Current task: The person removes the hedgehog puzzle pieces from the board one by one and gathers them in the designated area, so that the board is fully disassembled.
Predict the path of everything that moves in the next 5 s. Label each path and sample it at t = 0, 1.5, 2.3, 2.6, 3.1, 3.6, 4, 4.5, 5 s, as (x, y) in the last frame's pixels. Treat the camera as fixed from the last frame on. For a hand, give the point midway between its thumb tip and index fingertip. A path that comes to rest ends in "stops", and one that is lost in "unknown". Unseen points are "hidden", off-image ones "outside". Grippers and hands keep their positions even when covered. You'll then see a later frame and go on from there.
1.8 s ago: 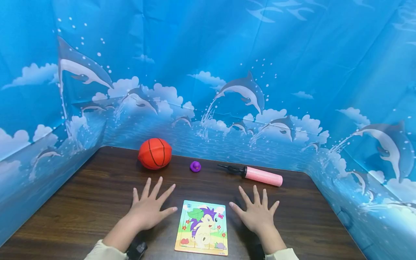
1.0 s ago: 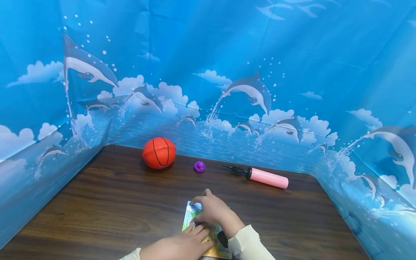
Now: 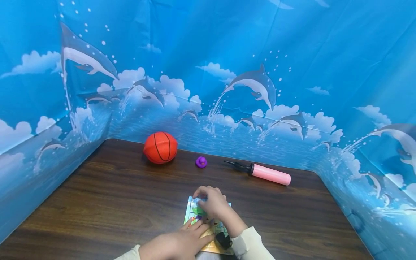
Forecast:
sky and green leaf puzzle piece: (200, 207) hidden (252, 197) stops
purple spikes and leaf puzzle piece: (211, 209) (211, 209) (208, 206) (207, 207) (212, 202) (269, 195) (275, 202) stops
left hand: (207, 253) (211, 251) (191, 228) unknown
right hand: (190, 202) (235, 191) (199, 212) (199, 211) (207, 195) (263, 190) (270, 197) (259, 189) (209, 202)

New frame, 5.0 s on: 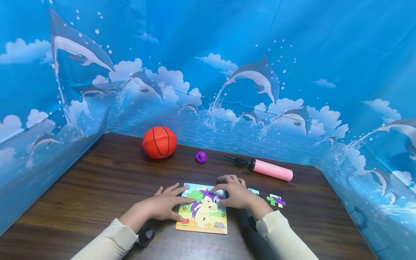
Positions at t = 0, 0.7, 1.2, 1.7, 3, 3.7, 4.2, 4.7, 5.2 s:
pink butterfly puzzle piece: (218, 196) (216, 195) (219, 193) (270, 190) hidden (299, 205) stops
purple spikes and red flower puzzle piece: (190, 207) (190, 207) (190, 207) (190, 207) (190, 207) (182, 211) (180, 207) (184, 210) (220, 209)
right hand: (209, 199) (207, 201) (215, 186) (266, 184) (274, 186) (182, 205) (181, 205) (185, 197) (221, 199)

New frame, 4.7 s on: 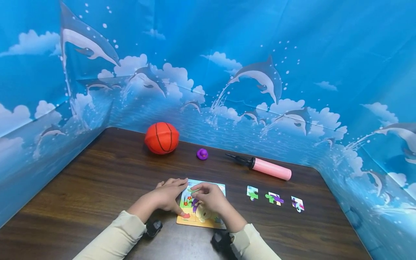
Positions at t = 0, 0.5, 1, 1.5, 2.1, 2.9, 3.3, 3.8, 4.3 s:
purple spikes and red flower puzzle piece: (192, 201) (225, 203) (250, 211) (251, 211) stops
cream hedgehog body puzzle piece: (204, 202) (204, 202) (204, 202) (204, 202) (204, 202) (205, 199) (208, 200) (255, 211) (279, 217)
right hand: (187, 192) (221, 195) (248, 206) (248, 200) (202, 200) (200, 195) (204, 188) (250, 199) (275, 207)

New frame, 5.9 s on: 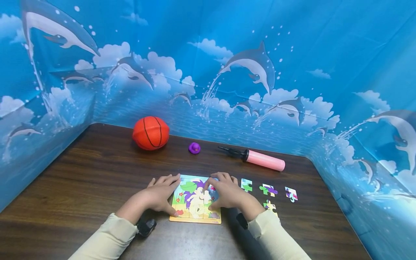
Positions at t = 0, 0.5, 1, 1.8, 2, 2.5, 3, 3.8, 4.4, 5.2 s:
grass and red flowers puzzle piece: (211, 199) (211, 199) (243, 197) (294, 212) stops
yellow puzzle piece with red rock: (181, 210) (181, 210) (181, 210) (181, 210) (181, 210) (181, 210) (181, 210) (178, 205) (180, 203) (242, 218)
right hand: (201, 201) (202, 194) (236, 189) (288, 205) (289, 202) (247, 185) (179, 198) (178, 201) (181, 192) (237, 207)

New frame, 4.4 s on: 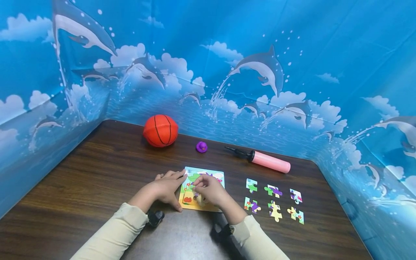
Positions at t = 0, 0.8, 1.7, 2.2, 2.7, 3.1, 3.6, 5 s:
yellow puzzle piece with red rock: (190, 197) (248, 215) (250, 223) stops
yellow hedgehog feet puzzle piece: (205, 202) (205, 202) (205, 202) (205, 202) (202, 196) (201, 194) (204, 197) (277, 231)
right hand: (188, 188) (242, 205) (249, 207) (208, 199) (196, 199) (196, 199) (197, 192) (269, 222)

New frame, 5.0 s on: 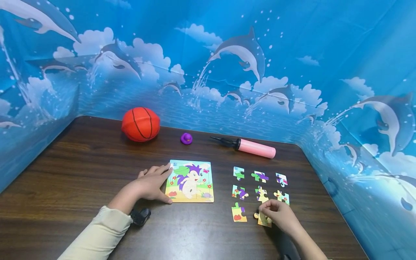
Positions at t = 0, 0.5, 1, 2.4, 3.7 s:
right hand: (256, 210) (257, 200) (203, 192) (210, 181) unknown

